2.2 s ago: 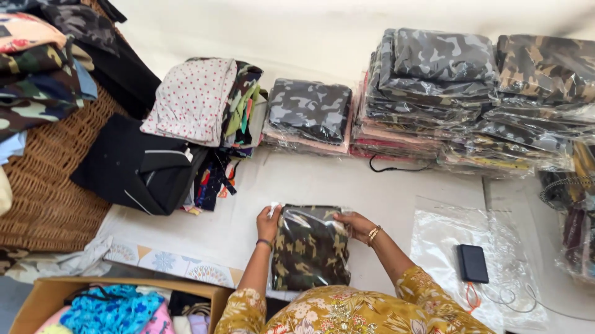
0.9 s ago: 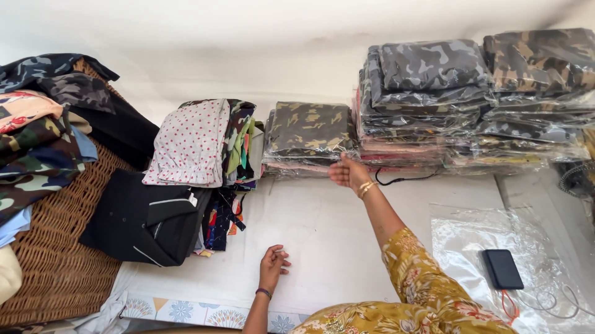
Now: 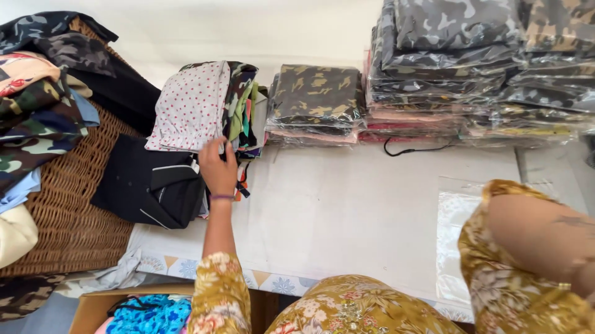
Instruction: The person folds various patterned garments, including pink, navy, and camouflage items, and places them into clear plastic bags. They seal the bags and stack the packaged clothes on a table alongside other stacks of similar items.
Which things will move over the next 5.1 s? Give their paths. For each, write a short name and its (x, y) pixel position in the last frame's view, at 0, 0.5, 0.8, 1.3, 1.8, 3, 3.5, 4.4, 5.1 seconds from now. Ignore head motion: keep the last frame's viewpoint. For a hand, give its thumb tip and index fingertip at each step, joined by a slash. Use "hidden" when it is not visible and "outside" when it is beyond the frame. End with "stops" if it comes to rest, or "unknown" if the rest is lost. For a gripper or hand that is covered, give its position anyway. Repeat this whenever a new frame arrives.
white polka-dot garment: (189, 107) (187, 103) (182, 105) (260, 136) (344, 210) (357, 220) (445, 216) (487, 221) (482, 216)
clear plastic bag: (454, 232) (454, 232) (454, 232) (454, 232) (454, 232) (454, 232) (454, 232) (463, 233) (400, 235)
left hand: (228, 146)/(224, 140) (217, 110)/(201, 98) (193, 102)/(188, 102) (248, 118)/(237, 102) (319, 213)/(317, 211) (350, 241)/(339, 239) (405, 227)/(398, 222) (438, 223)/(440, 224) (367, 250)/(378, 244)

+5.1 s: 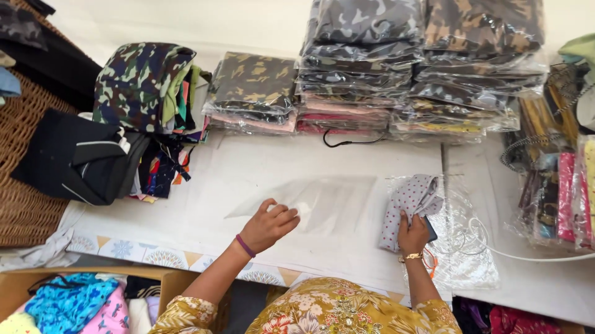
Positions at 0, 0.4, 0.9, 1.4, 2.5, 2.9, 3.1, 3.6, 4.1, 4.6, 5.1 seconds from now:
white polka-dot garment: (409, 206) (406, 206) (403, 204) (404, 204) (400, 204) (393, 193) (351, 198) (326, 231) (339, 222) (312, 210) (322, 206)
clear plastic bag: (307, 206) (279, 226) (277, 225) (250, 199) (262, 181) (265, 190) (265, 192) (273, 191) (298, 192) (297, 204) (303, 202)
left hand: (285, 223)/(296, 218) (270, 247)/(266, 235) (295, 249)/(279, 213) (292, 213)/(280, 202) (263, 199)/(266, 189) (292, 225)/(296, 214) (293, 219)/(295, 210) (300, 214)/(303, 206) (317, 225)/(322, 213) (328, 233)/(331, 221) (325, 245)/(330, 230)
right hand: (402, 211)/(408, 223) (399, 210)/(406, 222) (397, 209)/(405, 221) (397, 207)/(406, 219) (392, 209)/(403, 220) (384, 213)/(389, 209) (365, 224)/(360, 213) (338, 244)/(332, 236) (346, 234)/(338, 223) (338, 229)/(338, 215) (330, 238)/(328, 222)

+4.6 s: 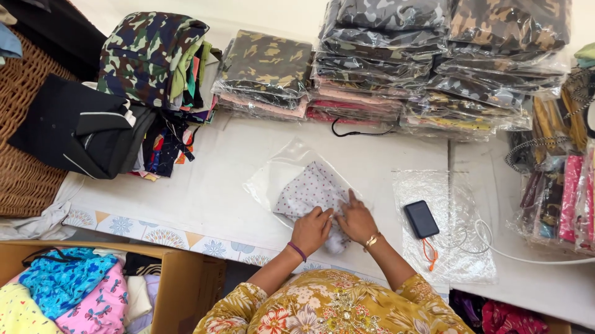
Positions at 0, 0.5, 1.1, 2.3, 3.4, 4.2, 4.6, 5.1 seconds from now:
white polka-dot garment: (313, 198) (323, 195) (295, 179) (287, 176) (281, 180) (306, 211) (307, 212) (218, 33)
clear plastic bag: (302, 190) (310, 189) (303, 186) (293, 186) (280, 180) (306, 210) (307, 211) (216, 32)
left hand: (330, 221)/(333, 209) (326, 232)/(332, 218) (328, 235)/(331, 217) (274, 235)/(279, 218) (253, 218)/(255, 211) (270, 188)/(264, 187) (279, 195)/(276, 197) (180, 37)/(179, 35)
right hand: (338, 218)/(339, 204) (330, 226)/(328, 211) (299, 208)/(293, 192) (349, 199)/(339, 192) (322, 200)/(315, 193) (323, 172)/(330, 157) (328, 175)/(329, 169) (328, 187)/(329, 184)

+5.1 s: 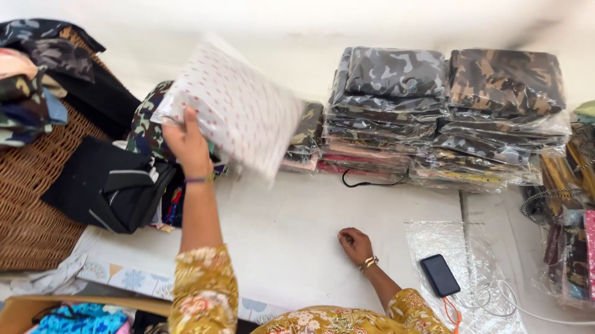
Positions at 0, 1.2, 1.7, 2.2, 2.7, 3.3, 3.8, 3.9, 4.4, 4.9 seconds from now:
white polka-dot garment: (234, 107) (281, 123) stops
clear plastic bag: (232, 107) (281, 125) stops
green and navy camouflage garment: (149, 121) (178, 113) (174, 121) (175, 119) (123, 102) (209, 216) (308, 234) (309, 236) (317, 248) (321, 246)
left hand: (201, 112)/(201, 110) (204, 117)/(185, 108) (167, 115)/(169, 117) (198, 118)/(189, 114) (113, 121)/(114, 118) (196, 206)/(198, 201) (275, 253)/(260, 246) (277, 254)/(261, 250) (295, 246)/(288, 230) (319, 251)/(316, 229)
right hand: (339, 236)/(340, 233) (340, 237)/(343, 236) (343, 240)/(346, 239) (342, 240)/(345, 238) (343, 240)/(347, 239) (355, 234)/(349, 234) (360, 224)/(353, 227) (352, 227)/(351, 225) (344, 240)/(342, 240) (385, 244)/(395, 230)

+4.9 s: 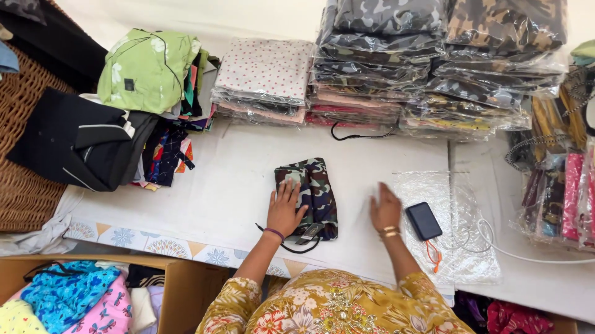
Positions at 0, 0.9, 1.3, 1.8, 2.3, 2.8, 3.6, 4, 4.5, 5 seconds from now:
green and navy camouflage garment: (307, 199) (305, 197) (256, 190) (199, 194) (184, 203) (179, 203) (294, 195) (312, 199) (333, 214) (345, 220)
clear plastic bag: (444, 227) (422, 196) (346, 187) (306, 182) (267, 177) (267, 177) (267, 177) (267, 177) (291, 174) (217, 149)
dark power bank with cable: (423, 221) (423, 221) (377, 196) (353, 195) (352, 191) (430, 210) (436, 229) stops
left hand: (304, 204)/(302, 183) (299, 202)/(290, 195) (258, 195)/(241, 178) (206, 201)/(183, 189) (192, 209)/(167, 199) (193, 211)/(161, 198) (292, 203)/(266, 188) (307, 218)/(304, 196) (250, 180)/(246, 178) (242, 167)/(239, 164)
right hand: (370, 197)/(380, 183) (414, 183)/(413, 181) (344, 189)/(345, 193) (321, 173)/(317, 167) (343, 195)/(352, 177) (416, 206)/(427, 195) (303, 193)/(308, 189) (309, 192)/(312, 186) (335, 207)/(333, 203) (348, 212)/(347, 208)

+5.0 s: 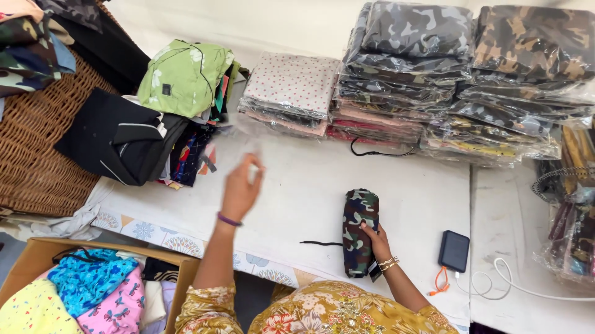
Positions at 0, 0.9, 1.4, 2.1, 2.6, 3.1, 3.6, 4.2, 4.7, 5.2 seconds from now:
green and navy camouflage garment: (360, 232) (361, 229) (347, 236) (364, 225) (329, 211) (341, 224) (313, 210) (299, 197) (301, 195) (296, 191)
clear plastic bag: (242, 144) (290, 196) (305, 196) (280, 201) (288, 201) (293, 202) (298, 207) (302, 180) (306, 180) (314, 185)
left hand: (262, 169)/(259, 166) (298, 225)/(298, 209) (320, 220)/(323, 206) (321, 220)/(324, 203) (311, 223)/(315, 214) (316, 202)/(318, 196) (323, 222)/(325, 210) (317, 237)/(323, 222) (297, 254)/(298, 221) (292, 218)/(302, 210)
right hand: (363, 224)/(362, 220) (363, 234)/(367, 221) (339, 246)/(339, 229) (363, 227)/(365, 216) (340, 232)/(338, 211) (340, 243)/(329, 224) (325, 223)/(318, 199) (320, 224)/(307, 205) (371, 212)/(377, 200) (365, 203)/(366, 187)

